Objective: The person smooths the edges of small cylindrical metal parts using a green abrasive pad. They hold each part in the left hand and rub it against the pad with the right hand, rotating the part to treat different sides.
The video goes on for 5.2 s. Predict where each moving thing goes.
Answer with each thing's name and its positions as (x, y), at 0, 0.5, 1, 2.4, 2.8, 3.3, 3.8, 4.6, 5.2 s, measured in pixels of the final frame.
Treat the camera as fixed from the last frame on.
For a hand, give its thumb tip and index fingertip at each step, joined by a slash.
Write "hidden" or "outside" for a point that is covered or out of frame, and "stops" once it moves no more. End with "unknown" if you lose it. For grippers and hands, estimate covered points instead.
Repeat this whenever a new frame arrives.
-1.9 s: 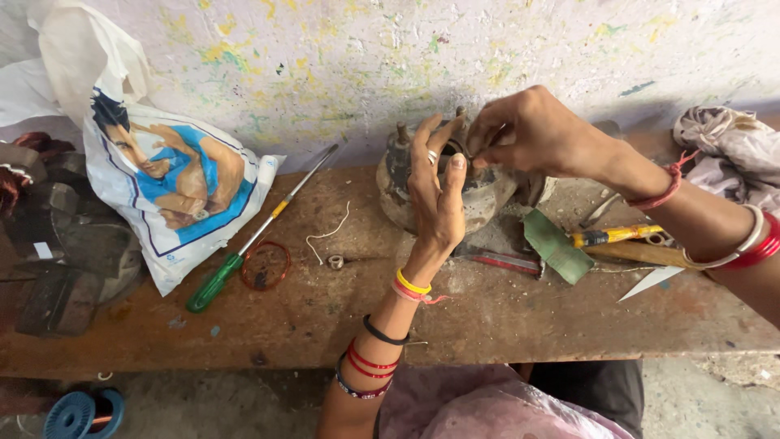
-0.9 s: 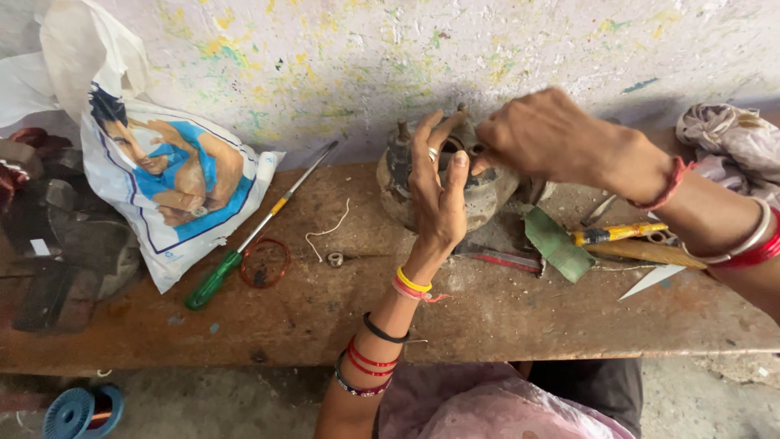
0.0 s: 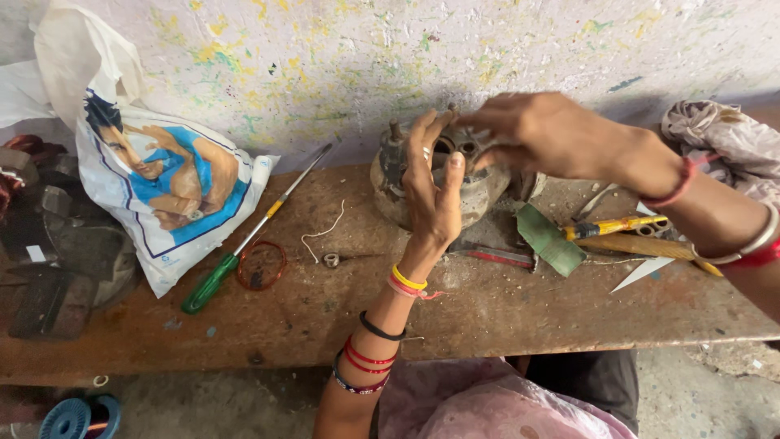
small metal nut: (330, 260) (330, 260) (330, 260) (408, 151) (403, 164) (409, 165) (406, 152) (435, 181) (540, 127)
green abrasive pad: (548, 240) (548, 240) (548, 240) (548, 240) (548, 240) (548, 240) (527, 229) (516, 177) (580, 116)
yellow and black screwdriver: (617, 224) (617, 224) (617, 224) (617, 224) (617, 224) (617, 224) (617, 224) (636, 233) (633, 243)
left hand: (457, 155)/(429, 110) (469, 162)/(399, 117) (407, 140)/(367, 109) (409, 158)/(409, 138) (407, 176)/(397, 133) (418, 180)/(409, 160) (414, 167)/(394, 129) (450, 193)/(439, 142) (548, 144)/(551, 90)
right hand: (483, 155)/(454, 120) (492, 178)/(443, 148) (476, 164)/(469, 134) (567, 152)/(552, 142) (569, 152)/(551, 140) (564, 151)/(550, 143) (519, 242)/(525, 218) (505, 187)/(510, 169) (583, 121)/(578, 111)

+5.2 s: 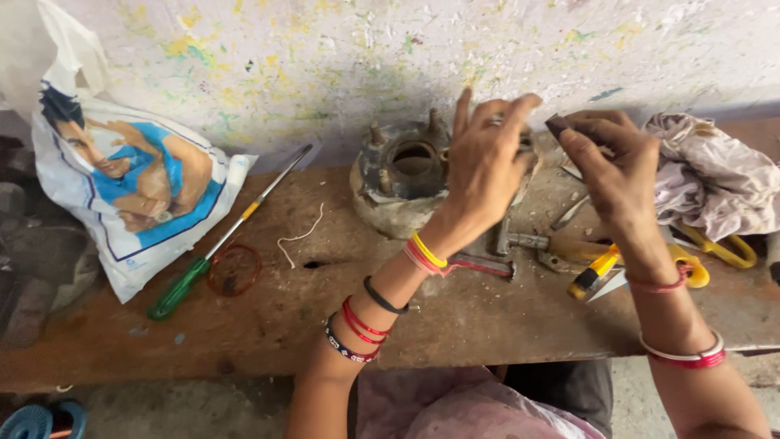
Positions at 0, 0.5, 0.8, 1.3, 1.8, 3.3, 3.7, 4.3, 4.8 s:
green abrasive pad: (565, 132) (548, 138) (554, 117) (538, 131) (566, 112) (542, 147) (541, 140) (548, 146) (551, 140)
left hand: (533, 154)/(536, 101) (526, 159)/(504, 143) (525, 155)/(510, 141) (530, 163)/(513, 140) (525, 154)/(506, 138) (521, 161)/(510, 143) (521, 157)/(511, 139) (526, 163)/(505, 157) (521, 157)/(506, 144)
right hand: (567, 132)/(563, 122) (541, 143)/(552, 115) (550, 118)/(555, 103) (528, 119)/(527, 119) (553, 107)/(554, 104) (525, 137)/(542, 133) (530, 132)/(540, 135) (533, 132)/(540, 132) (540, 127)/(542, 121)

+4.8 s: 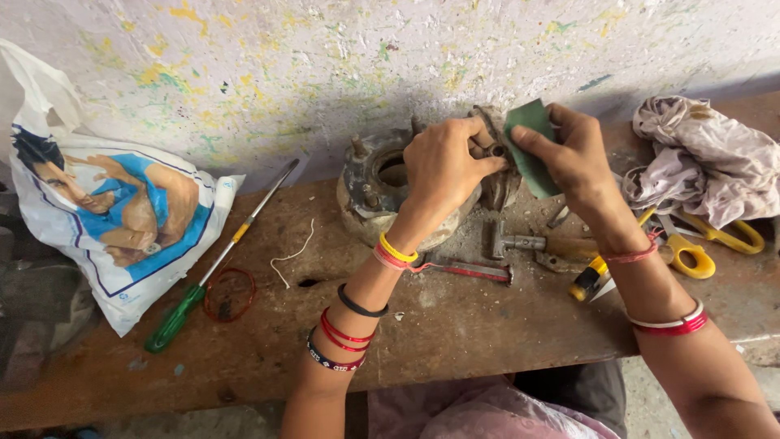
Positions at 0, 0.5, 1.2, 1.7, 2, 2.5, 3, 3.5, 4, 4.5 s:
green abrasive pad: (533, 146) (514, 145) (515, 152) (526, 164) (557, 147) (545, 150) (522, 165) (516, 164) (518, 158) (531, 177)
right hand: (521, 133)/(523, 127) (507, 139)/(529, 138) (509, 144)/(528, 144) (507, 155)/(522, 152) (544, 133)/(544, 127) (536, 136)/(540, 130) (507, 149)/(521, 143) (508, 146)/(523, 146) (507, 147)/(520, 149) (521, 152)/(528, 147)

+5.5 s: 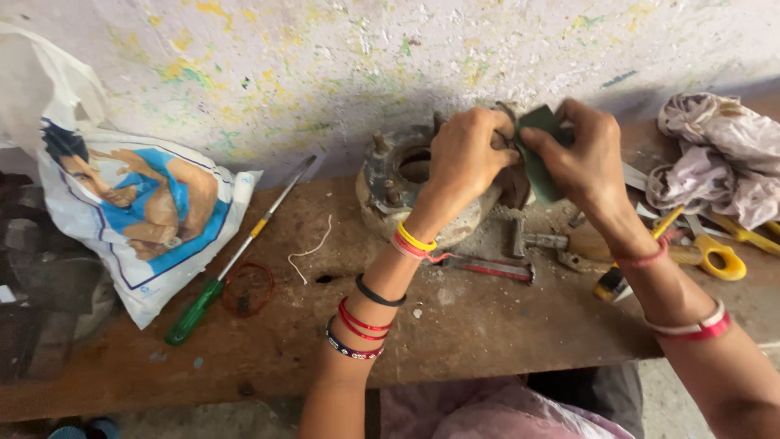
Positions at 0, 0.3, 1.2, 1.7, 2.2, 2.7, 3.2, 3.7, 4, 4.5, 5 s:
green abrasive pad: (542, 150) (562, 151) (559, 149) (533, 150) (531, 147) (523, 149) (531, 153) (532, 157) (526, 161) (526, 167) (581, 139)
white and blue printed plastic bag: (140, 205) (140, 205) (140, 205) (140, 205) (140, 205) (140, 205) (145, 209) (80, 427) hidden hidden hidden
left hand: (519, 155)/(511, 138) (524, 150)/(509, 140) (522, 143)/(523, 119) (517, 150)/(509, 129) (506, 153)/(503, 99) (146, 128)/(4, 141) (125, 145)/(80, 163) (69, 204)/(24, 226) (25, 302)/outside (55, 386)/outside (532, 178)/(519, 137)
right hand: (530, 134)/(542, 133) (553, 131)/(558, 130) (558, 128)/(571, 105) (535, 131)/(557, 99) (514, 145)/(518, 119) (500, 151)/(511, 119) (508, 155)/(519, 124) (508, 157)/(515, 127) (514, 149)/(514, 126) (522, 142)/(516, 128) (584, 110)/(573, 100)

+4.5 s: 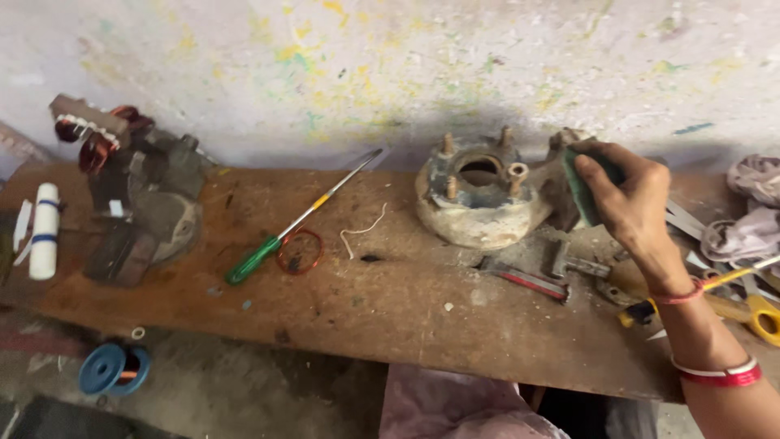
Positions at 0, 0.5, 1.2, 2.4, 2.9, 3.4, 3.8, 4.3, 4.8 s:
small metal nut: hidden (592, 163) (588, 154) (592, 155) (583, 154) stops
green abrasive pad: (585, 184) (645, 167) (628, 154) (624, 162) (609, 164) (610, 154) (605, 156) (611, 174) (603, 163)
left hand: (156, 282)/(109, 297) (592, 190)/(587, 148) (593, 169)/(581, 150) (601, 170)/(588, 143) (594, 172)/(581, 146) (590, 169)/(578, 151) stops
right hand: (586, 159)/(582, 146) (654, 139)/(644, 128) (622, 149)/(621, 136) (628, 149)/(617, 140) (606, 158)/(607, 142) (602, 150)/(607, 141) (603, 154)/(605, 143) stops

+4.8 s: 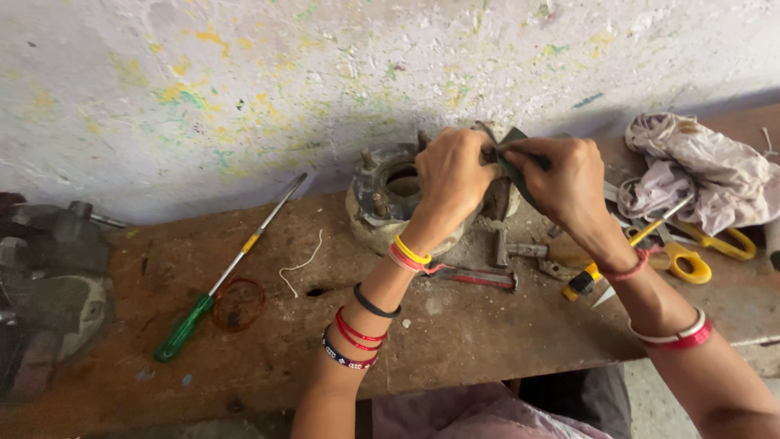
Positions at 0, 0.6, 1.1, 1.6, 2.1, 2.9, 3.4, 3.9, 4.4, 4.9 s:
small metal nut: (491, 155) (499, 158) (493, 155) (373, 190) (376, 193) (373, 194) (373, 196) (380, 194) (373, 196) (373, 196)
green abrasive pad: (516, 161) (536, 182) (540, 179) (537, 175) (541, 182) (541, 184) stops
left hand: (502, 166)/(491, 151) (504, 173)/(501, 148) (496, 167)/(492, 155) (382, 199)/(374, 181) (386, 203)/(371, 190) (379, 202)/(373, 186) (390, 202)/(371, 193) (388, 204)/(383, 178) (382, 201)/(375, 185) (386, 203)/(374, 185)
right hand: (514, 157)/(513, 146) (537, 163)/(529, 150) (543, 167)/(538, 141) (543, 166)/(541, 142) (544, 170)/(542, 150) (542, 173)/(541, 156) stops

